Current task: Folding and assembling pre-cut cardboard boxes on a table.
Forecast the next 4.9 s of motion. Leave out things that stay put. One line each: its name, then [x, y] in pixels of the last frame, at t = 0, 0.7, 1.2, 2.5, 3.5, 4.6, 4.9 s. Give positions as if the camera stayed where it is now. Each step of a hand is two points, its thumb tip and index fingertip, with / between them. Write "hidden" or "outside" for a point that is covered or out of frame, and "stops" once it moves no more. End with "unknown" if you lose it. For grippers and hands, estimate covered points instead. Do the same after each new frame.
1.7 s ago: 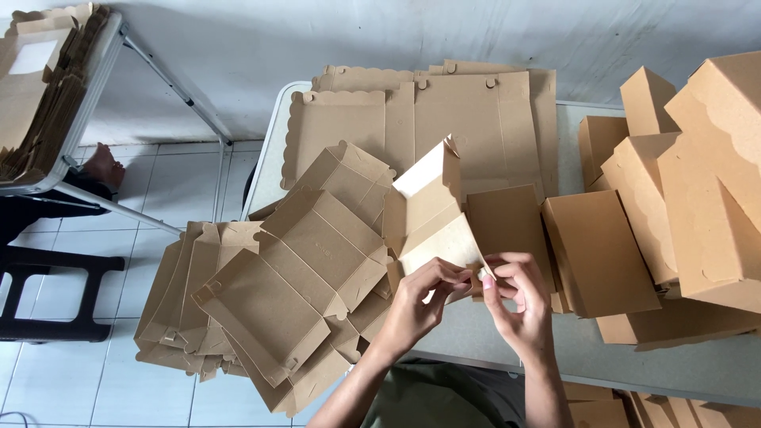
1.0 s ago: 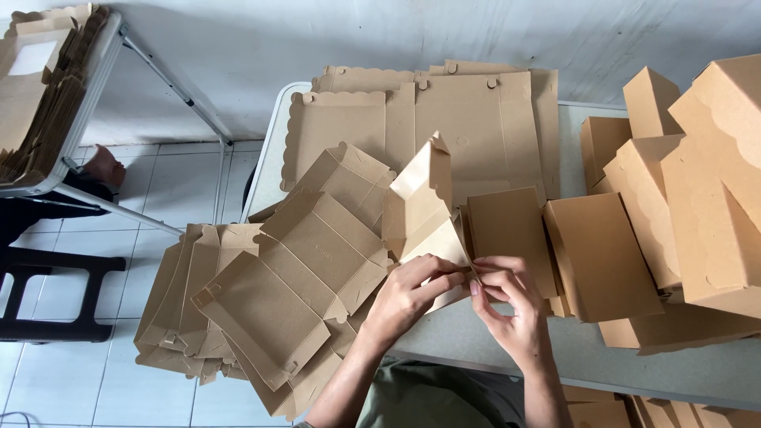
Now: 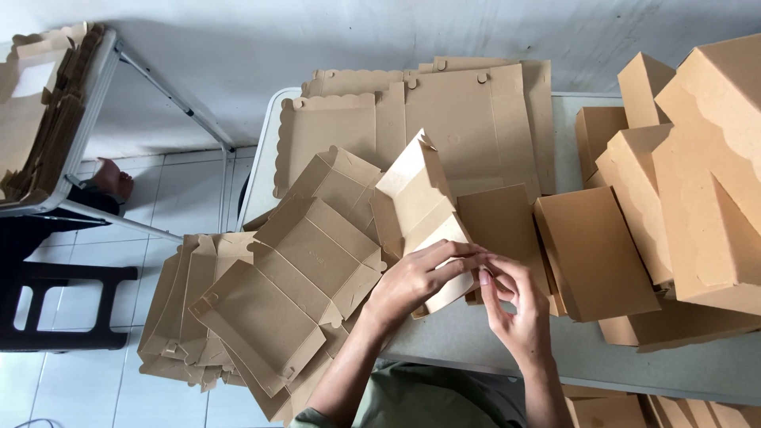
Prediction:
partly folded brown cardboard box: [422, 219] [426, 217] [423, 222] [455, 260] [454, 258] [451, 246] [441, 250]
left hand: [465, 272]/[484, 254] [457, 260]/[481, 255] [463, 262]/[473, 264] [381, 228]/[377, 235] [376, 247]/[382, 215] [397, 264]/[397, 238] [392, 272]/[378, 238]
right hand: [478, 284]/[487, 262] [480, 278]/[487, 265] [475, 280]/[482, 279] [472, 343]/[514, 342] [520, 254]/[533, 241] [510, 250]/[511, 253] [518, 250]/[514, 234]

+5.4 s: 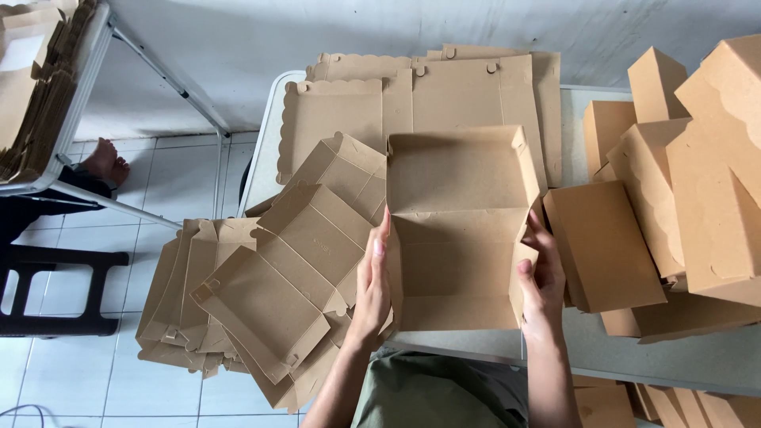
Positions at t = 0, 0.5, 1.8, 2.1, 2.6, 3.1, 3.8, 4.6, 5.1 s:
partly folded brown cardboard box: [458, 226] [465, 254] [463, 257] [460, 256] [443, 243] [402, 223] [442, 224] [449, 223] [432, 222]
left hand: [378, 242]/[391, 207] [390, 250]/[423, 228] [427, 243]/[435, 247] [421, 236]/[431, 240] [380, 240]/[387, 247] [353, 226]/[356, 259] [408, 251]/[400, 236] [402, 263]/[400, 245] [380, 264]/[378, 257]
right hand: [523, 256]/[531, 219] [538, 262]/[536, 251] [512, 239]/[524, 235] [509, 253]/[514, 242] [509, 262]/[514, 258] [474, 283]/[477, 234] [553, 260]/[546, 233] [580, 258]/[553, 244] [536, 270]/[519, 235]

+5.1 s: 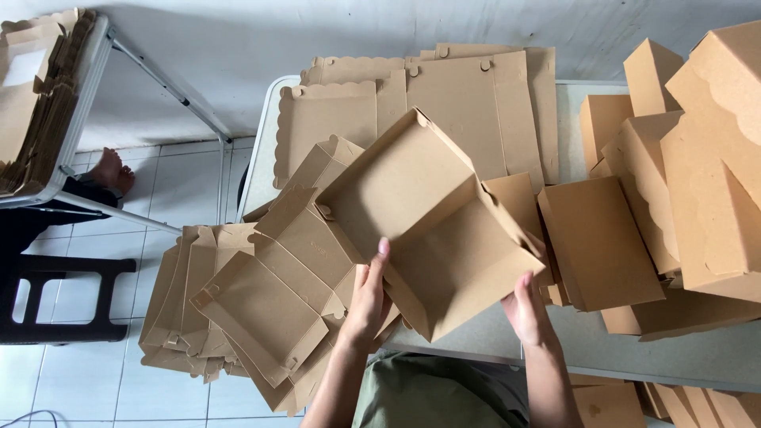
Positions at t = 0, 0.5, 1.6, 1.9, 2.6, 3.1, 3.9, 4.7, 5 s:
partly folded brown cardboard box: [428, 224] [391, 205] [427, 212] [415, 213] [429, 210] [423, 212] [433, 224] [437, 229] [436, 230]
left hand: [377, 268]/[375, 260] [369, 243]/[381, 217] [450, 284]/[445, 245] [484, 271]/[449, 225] [485, 301]/[484, 249] [445, 264]/[452, 253] [432, 252]/[439, 254] [447, 257]/[452, 263] [449, 259]/[453, 261]
right hand: [534, 270]/[517, 234] [442, 291]/[469, 234] [488, 249]/[505, 245] [462, 269]/[468, 274] [455, 272]/[478, 272] [472, 264]/[488, 240] [466, 264]/[450, 260] [486, 247]/[477, 246] [488, 247]/[471, 241]

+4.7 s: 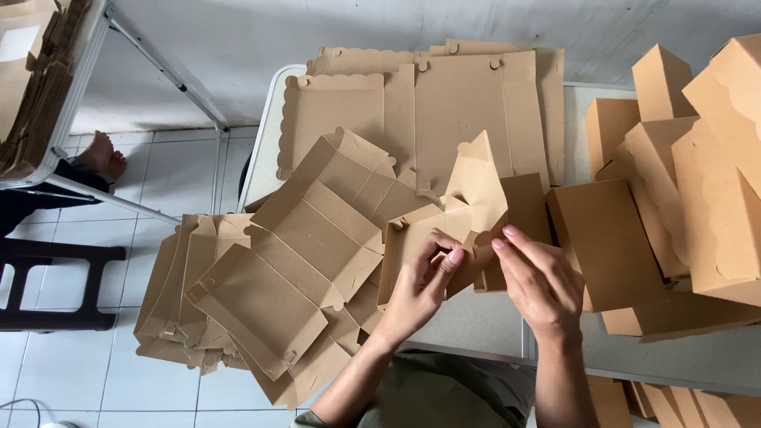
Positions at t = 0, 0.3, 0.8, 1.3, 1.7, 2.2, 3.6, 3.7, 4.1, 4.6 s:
partly folded brown cardboard box: [449, 224] [449, 224] [458, 225] [466, 223] [464, 226] [465, 230] [453, 240] [462, 240] [455, 243] [451, 237]
left hand: [458, 252]/[462, 258] [461, 253]/[464, 256] [461, 243]/[465, 246] [467, 240]/[469, 244] [466, 244]/[468, 248] [470, 252]/[473, 251] [471, 251]/[461, 240] [463, 251]/[465, 247] [458, 248]/[462, 250] [451, 240]/[451, 243]
right hand: [499, 243]/[492, 242] [502, 242]/[487, 236] [496, 239]/[476, 238] [509, 247]/[494, 249] [503, 251]/[491, 251] [502, 257]/[498, 250] [469, 303]/[475, 249] [465, 305]/[472, 258] [480, 292]/[484, 241] [444, 303]/[465, 264]

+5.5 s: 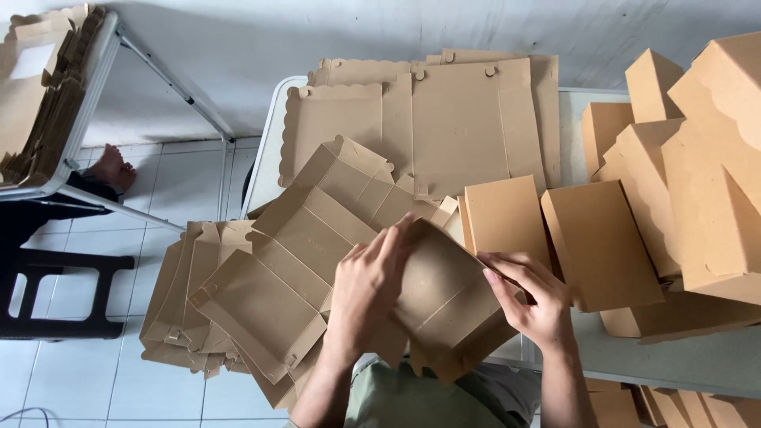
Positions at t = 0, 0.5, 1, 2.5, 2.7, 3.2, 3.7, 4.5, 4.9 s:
partly folded brown cardboard box: [438, 297] [450, 217] [457, 218] [421, 214] [426, 215] [434, 216] stops
left hand: [407, 246]/[411, 217] [353, 214]/[322, 183] [431, 255]/[397, 218] [432, 247]/[433, 250] [429, 246]/[432, 250] [442, 249]/[444, 254] [439, 248]/[441, 253] [437, 232]/[431, 246] [443, 233]/[437, 246]
right hand: [489, 271]/[485, 258] [510, 318]/[529, 274] [452, 283]/[476, 251] [459, 299]/[441, 258] [458, 289]/[445, 251] [448, 290]/[455, 247] [449, 288]/[448, 255] [467, 285]/[470, 259] [480, 276]/[478, 266]

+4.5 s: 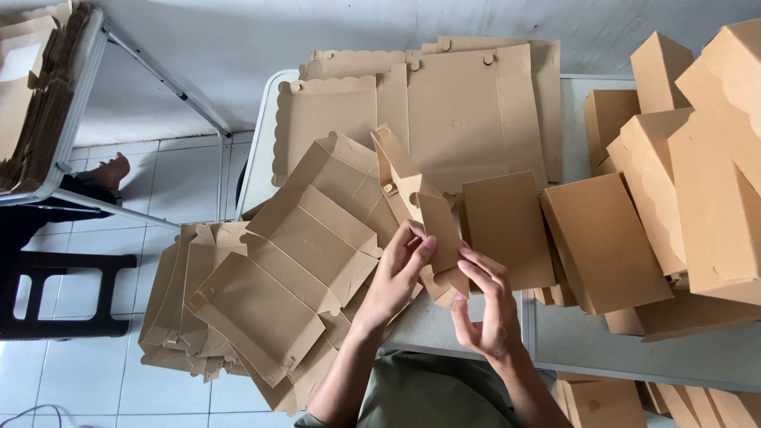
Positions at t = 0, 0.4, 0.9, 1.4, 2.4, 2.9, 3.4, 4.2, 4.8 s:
partly folded brown cardboard box: [422, 216] [425, 216] [425, 224] [432, 205] [435, 204] [439, 198] [459, 191] [448, 212] [460, 211]
left hand: [429, 238]/[423, 252] [435, 239]/[429, 252] [441, 251]/[440, 258] [440, 260]/[435, 269] [442, 268]/[442, 272] [447, 270]/[447, 275] [466, 284]/[461, 282] [473, 291]/[470, 287] [477, 308]/[465, 297]
right hand: [462, 290]/[464, 264] [474, 282]/[473, 271] [462, 294]/[465, 261] [447, 299]/[460, 264] [467, 278]/[483, 290] [465, 276]/[485, 289] [480, 276]/[494, 287] [490, 273]/[493, 255] [489, 291]/[497, 269]

